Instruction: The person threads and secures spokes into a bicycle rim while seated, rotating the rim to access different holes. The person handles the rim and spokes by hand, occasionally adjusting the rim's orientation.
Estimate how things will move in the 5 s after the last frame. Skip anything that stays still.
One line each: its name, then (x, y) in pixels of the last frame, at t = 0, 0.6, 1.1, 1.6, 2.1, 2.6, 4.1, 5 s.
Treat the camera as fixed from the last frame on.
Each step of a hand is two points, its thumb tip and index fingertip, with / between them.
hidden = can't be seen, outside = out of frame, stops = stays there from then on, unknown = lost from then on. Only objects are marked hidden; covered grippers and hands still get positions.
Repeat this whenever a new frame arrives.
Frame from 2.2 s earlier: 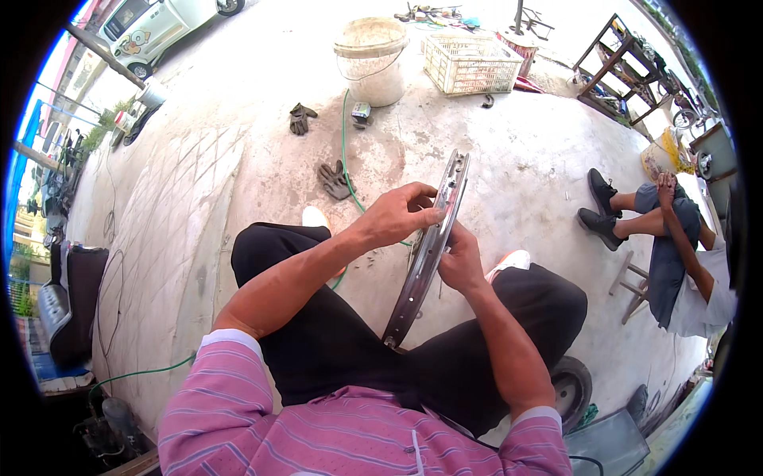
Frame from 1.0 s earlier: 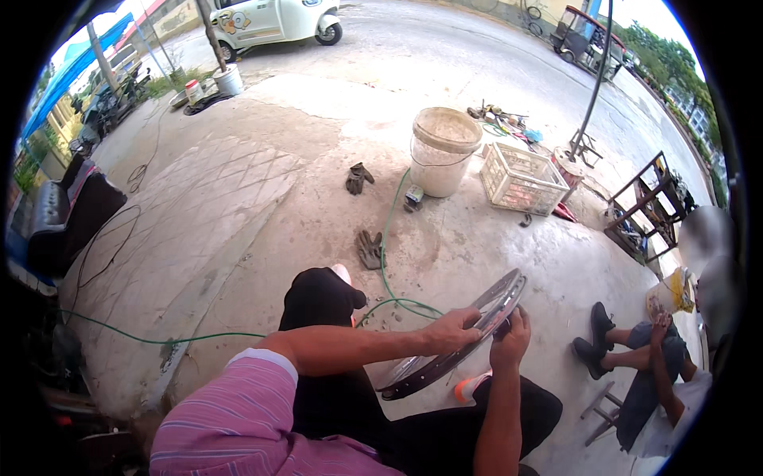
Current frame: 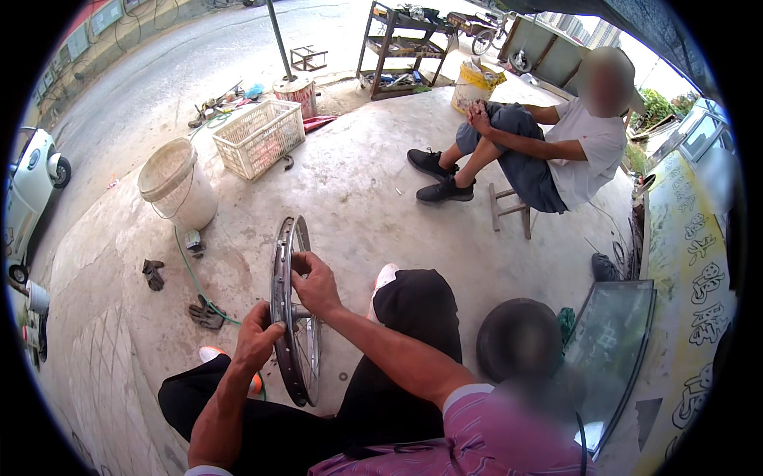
silver spoked bicycle wheel rim: (297, 312) (298, 312) (284, 314) (284, 315) (289, 313) (287, 314) (289, 313) (281, 321)
right hand: (287, 269)/(291, 260) (285, 268)/(281, 262) (287, 272)/(283, 269) (289, 274)/(285, 271) (284, 277)/(279, 273) (282, 279)/(277, 276) (283, 284)/(276, 280) (287, 283)/(282, 275)

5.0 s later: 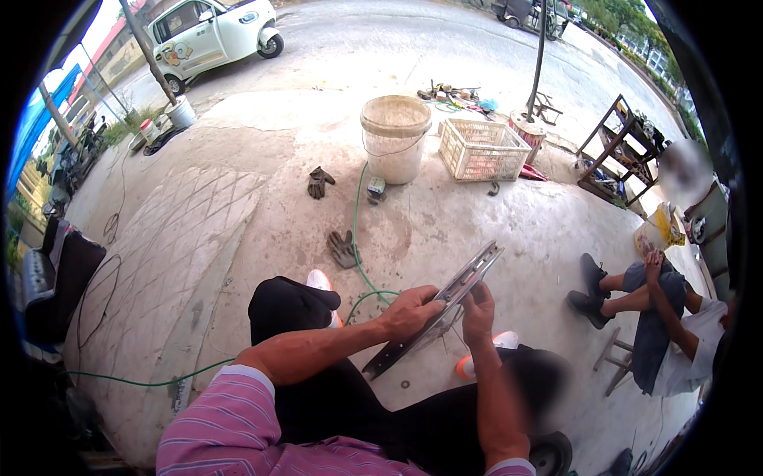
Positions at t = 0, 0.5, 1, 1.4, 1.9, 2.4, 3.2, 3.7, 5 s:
left hand: (442, 304)/(444, 306) (438, 306)/(442, 308) (444, 312)/(448, 309) (444, 299)/(439, 296) (458, 287)/(464, 277) (429, 278)/(435, 273) (439, 311)/(440, 304) stops
right hand: (462, 289)/(462, 280) (464, 293)/(460, 286) (460, 293)/(457, 286) (451, 298)/(448, 290) (436, 307)/(437, 296) (431, 313)/(430, 302) (433, 313)/(432, 300) (432, 315)/(431, 302) (430, 317)/(429, 306)

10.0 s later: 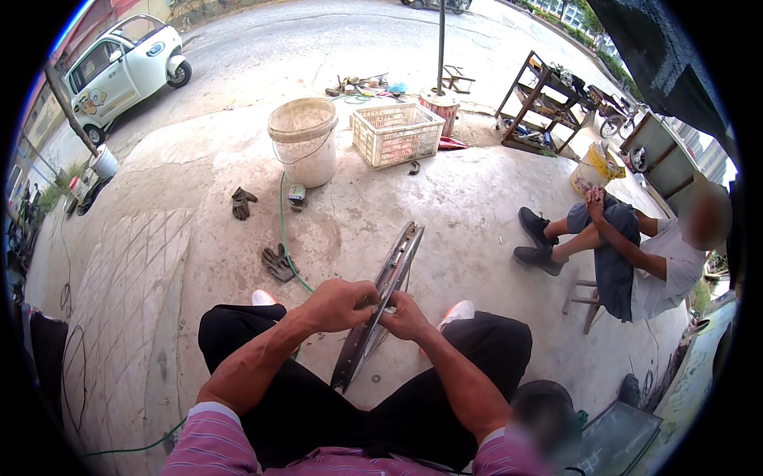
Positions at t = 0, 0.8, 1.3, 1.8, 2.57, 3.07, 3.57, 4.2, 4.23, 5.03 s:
left hand: (370, 311)/(372, 302) (375, 310)/(376, 300) (375, 308)/(376, 299) (376, 310)/(377, 301) (337, 264)/(335, 264) (315, 312)/(316, 313) (331, 284)/(331, 289) (385, 294)/(387, 301) (382, 293)/(384, 299) (375, 294)/(377, 300)
right hand: (367, 313)/(363, 302) (376, 309)/(373, 305) (376, 309)/(372, 305) (376, 309)/(372, 305) (378, 311)/(369, 306) (375, 317)/(367, 310) (374, 320)/(369, 314) (370, 320)/(365, 315) (370, 318)/(365, 312) (392, 276)/(394, 271)

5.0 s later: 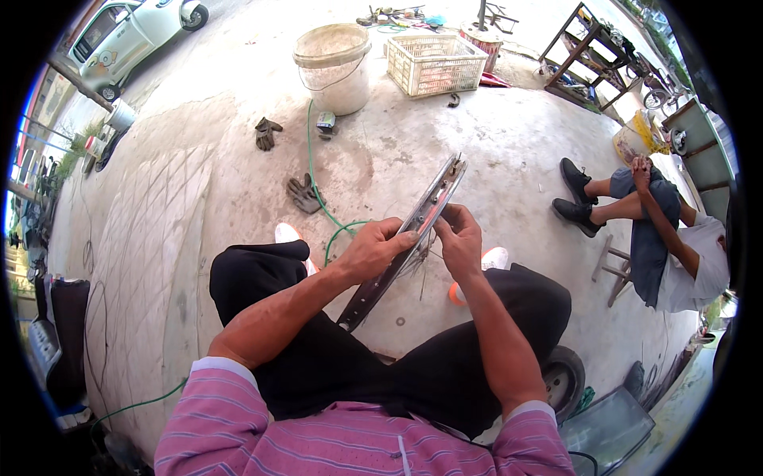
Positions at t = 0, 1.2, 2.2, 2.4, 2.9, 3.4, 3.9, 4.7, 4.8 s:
silver spoked bicycle wheel rim: (404, 245) (399, 248) (411, 248) (408, 248) (406, 249) (405, 250) (404, 252) (395, 260) (395, 257)
left hand: (413, 235)/(414, 242) (410, 234)/(409, 218) (415, 242)/(420, 227) (410, 238)/(415, 224) (413, 238)/(411, 230) (411, 244)/(408, 235) (410, 249)/(412, 240) (416, 249)/(402, 240) (415, 250)/(399, 240)
right hand: (433, 216)/(435, 210) (428, 216)/(416, 220) (424, 225)/(412, 221) (421, 225)/(409, 221) (418, 228)/(406, 224) (416, 231)/(403, 227) (415, 233)/(402, 232) stops

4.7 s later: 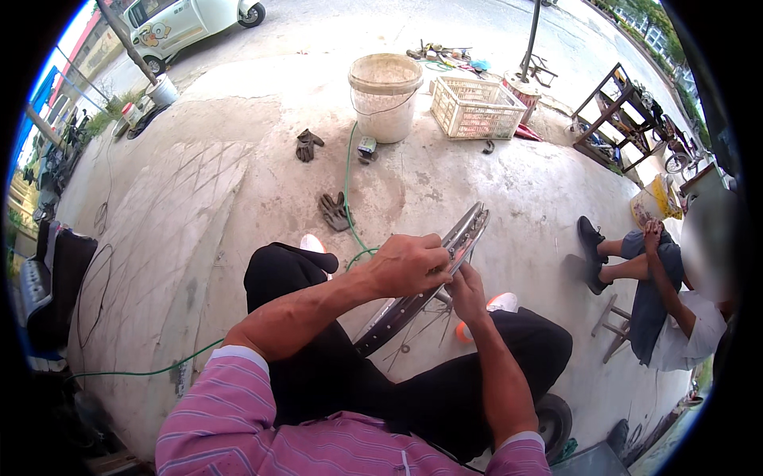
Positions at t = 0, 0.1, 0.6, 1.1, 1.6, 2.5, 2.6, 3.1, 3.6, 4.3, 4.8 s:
left hand: (447, 277)/(436, 267) (445, 278)/(433, 267) (430, 221)/(425, 233) (445, 257)/(443, 253) (438, 261)/(434, 253) (429, 220)/(423, 230) (432, 227)/(430, 234) (442, 247)/(445, 244) (441, 249)/(439, 244) (440, 251)/(439, 246) (443, 259)/(442, 254)
right hand: (451, 266)/(437, 264) (449, 265)/(437, 263) (445, 268)/(432, 262) (438, 272)/(425, 266) (436, 277)/(424, 273) (431, 279)/(422, 278) (431, 280)/(421, 280) (427, 281)/(418, 274) (427, 278)/(418, 274) (443, 256)/(444, 257) (438, 262)/(444, 260)

